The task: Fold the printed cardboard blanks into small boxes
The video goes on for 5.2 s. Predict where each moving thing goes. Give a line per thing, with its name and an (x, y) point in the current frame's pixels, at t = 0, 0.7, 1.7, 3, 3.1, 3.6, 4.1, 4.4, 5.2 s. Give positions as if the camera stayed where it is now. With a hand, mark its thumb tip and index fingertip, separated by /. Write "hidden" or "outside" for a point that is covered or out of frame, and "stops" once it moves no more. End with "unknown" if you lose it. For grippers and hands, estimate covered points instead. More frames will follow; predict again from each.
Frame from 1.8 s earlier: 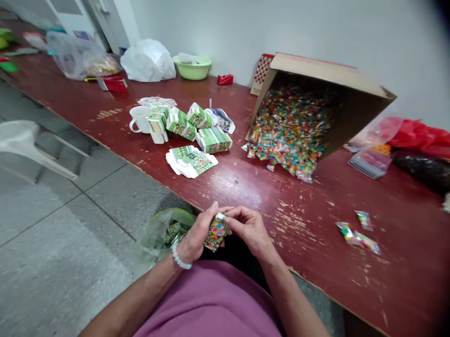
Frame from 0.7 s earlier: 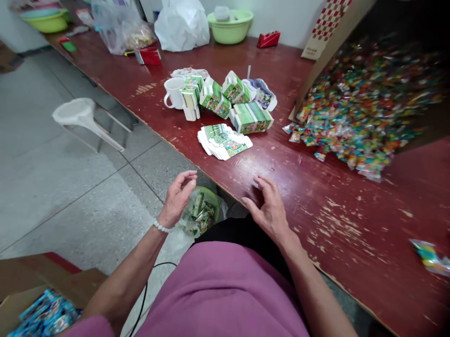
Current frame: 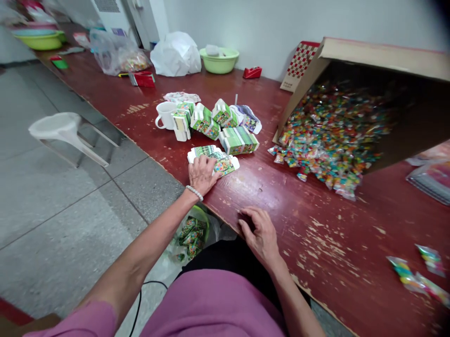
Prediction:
green printed cardboard box: (222, 165) (240, 187) (258, 242) (258, 250) (256, 249) (253, 241) (253, 242) (256, 241) (241, 258)
left hand: (222, 173)/(216, 164) (228, 183)/(226, 186) (259, 252)/(261, 248) (258, 229)/(259, 227) (256, 225)/(254, 208) (252, 217)/(262, 213) (250, 214)/(261, 212) (254, 217)/(263, 213) (243, 251)/(240, 241)
right hand: (244, 220)/(241, 211) (256, 193)/(264, 183) (265, 228)/(259, 199) (264, 226)/(261, 215) (262, 225)/(260, 225) (262, 223)/(259, 220) (257, 226)/(256, 225) (260, 220)/(259, 225) (286, 181)/(285, 174)

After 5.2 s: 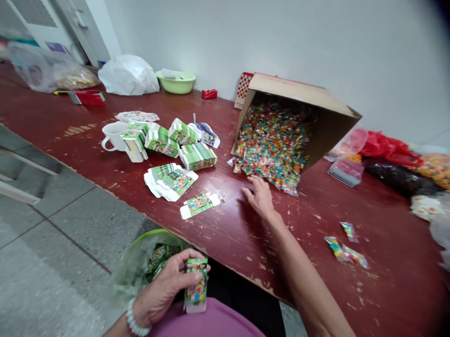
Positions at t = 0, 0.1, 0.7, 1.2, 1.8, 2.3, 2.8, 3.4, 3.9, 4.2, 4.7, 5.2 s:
green printed cardboard box: (196, 284) (182, 293) (178, 268) (179, 267) (188, 262) (197, 262) (207, 264) (200, 274) (197, 276) (192, 278) (195, 275) hidden
small packet of colorful candy: hidden hidden (254, 190) (254, 207) (252, 213) (243, 227) hidden hidden hidden hidden hidden hidden
left hand: (203, 273)/(202, 262) (187, 285)/(190, 266) (177, 274)/(185, 262) (181, 270)/(193, 253) (193, 263)/(200, 250) (204, 265)/(208, 253) (211, 240)/(221, 251) (208, 248)/(214, 240) (200, 239)/(219, 242) (201, 242)/(214, 245) (191, 243)/(208, 246) (132, 246)/(137, 234)
right hand: (242, 191)/(241, 185) (252, 185)/(252, 178) (257, 189)/(256, 180) (251, 210)/(255, 203) (257, 210)/(259, 213) (252, 223)/(252, 227) (239, 238)/(236, 234) (213, 260)/(212, 252) (205, 260)/(207, 261) (203, 260)/(201, 264) (192, 287)/(191, 251) (203, 256)/(205, 233)

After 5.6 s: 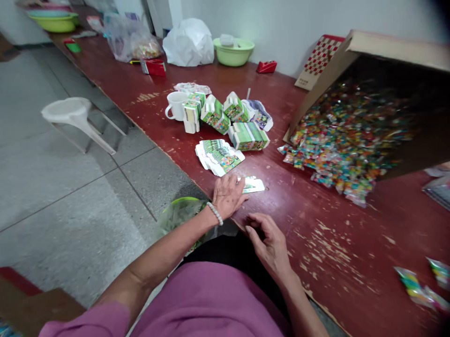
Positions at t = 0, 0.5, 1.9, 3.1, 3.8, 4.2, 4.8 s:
green printed cardboard box: (247, 185) (248, 199) (257, 229) (253, 248) (252, 241) (248, 235) (249, 227)
left hand: (250, 197)/(246, 180) (249, 199)/(243, 192) (276, 251)/(270, 241) (262, 220)/(269, 225) (264, 215)/(271, 218) (261, 209)/(267, 212) (258, 220)/(260, 203)
right hand: (251, 227)/(249, 217) (268, 208)/(272, 198) (273, 227)/(266, 222) (273, 231)/(269, 232) (263, 222)/(263, 226) (260, 225)/(257, 227) (260, 216)/(255, 212)

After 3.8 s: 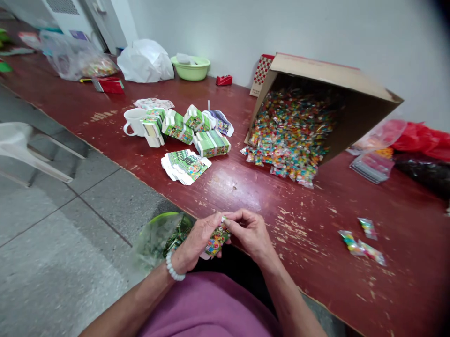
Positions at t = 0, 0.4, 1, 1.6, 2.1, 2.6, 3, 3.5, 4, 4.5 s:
green printed cardboard box: (217, 241) (211, 236) (214, 229) (201, 243) (173, 261) (193, 238) (208, 219) (219, 230) (211, 236) (209, 239)
small packet of colorful candy: hidden hidden hidden hidden (258, 193) (258, 195) (244, 205) hidden hidden hidden
left hand: (223, 214)/(234, 216) (219, 209)/(230, 211) (221, 220)/(224, 204) (212, 233)/(210, 224) (177, 257)/(178, 247) unknown
right hand: (223, 220)/(226, 225) (220, 224)/(218, 226) (221, 216)/(218, 213) (271, 177)/(268, 170) (266, 191)/(267, 187) (264, 188)/(264, 193) (253, 199)/(255, 202) (233, 225)/(227, 226) (222, 226)/(220, 229) (221, 227)/(218, 227)

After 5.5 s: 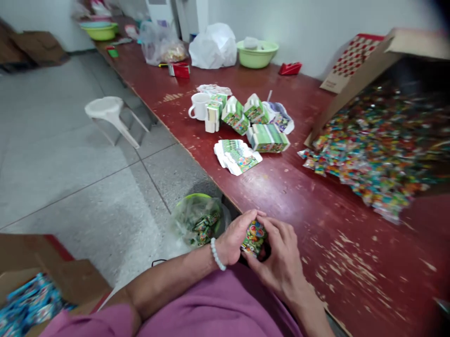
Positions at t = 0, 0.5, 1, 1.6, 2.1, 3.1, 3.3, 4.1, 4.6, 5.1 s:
green printed cardboard box: (244, 156) (244, 156) (244, 156) (244, 156) (244, 156) (265, 185) (276, 217) (298, 237) (296, 223) (290, 229)
clear plastic liner bag: (198, 221) (198, 221) (192, 214) (188, 218) (201, 213) stops
right hand: (245, 246)/(255, 217) (252, 231)/(255, 215) (252, 229)/(252, 216) (250, 227)/(253, 215) (252, 227)/(252, 216) (283, 207)/(286, 196) (300, 207)/(291, 203) unknown

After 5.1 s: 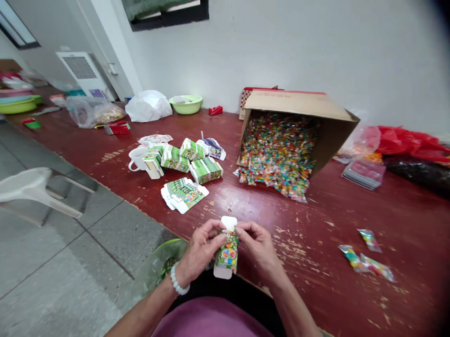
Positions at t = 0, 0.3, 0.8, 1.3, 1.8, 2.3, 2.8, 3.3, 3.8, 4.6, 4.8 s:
green printed cardboard box: (227, 250) (227, 251) (228, 248) (229, 243) (231, 241) (233, 240) (236, 244) (231, 240) (234, 234) stops
left hand: (229, 236)/(227, 231) (230, 234)/(225, 224) (228, 221)/(241, 227) (233, 220)/(243, 222) (234, 219)/(246, 232) (240, 221)/(246, 222) (240, 221)/(248, 223) (233, 216)/(245, 221) (231, 211)/(243, 216) (232, 209)/(248, 223) (235, 211)/(245, 217)
right hand: (236, 229)/(235, 231) (235, 230)/(235, 230) (234, 230)/(235, 232) (237, 227)/(235, 231) (238, 224)/(238, 229) (241, 225)/(239, 228) (243, 226)/(242, 227) (240, 228)/(236, 226) (241, 224)/(236, 213) (239, 224)/(231, 216) (242, 217)/(236, 210)

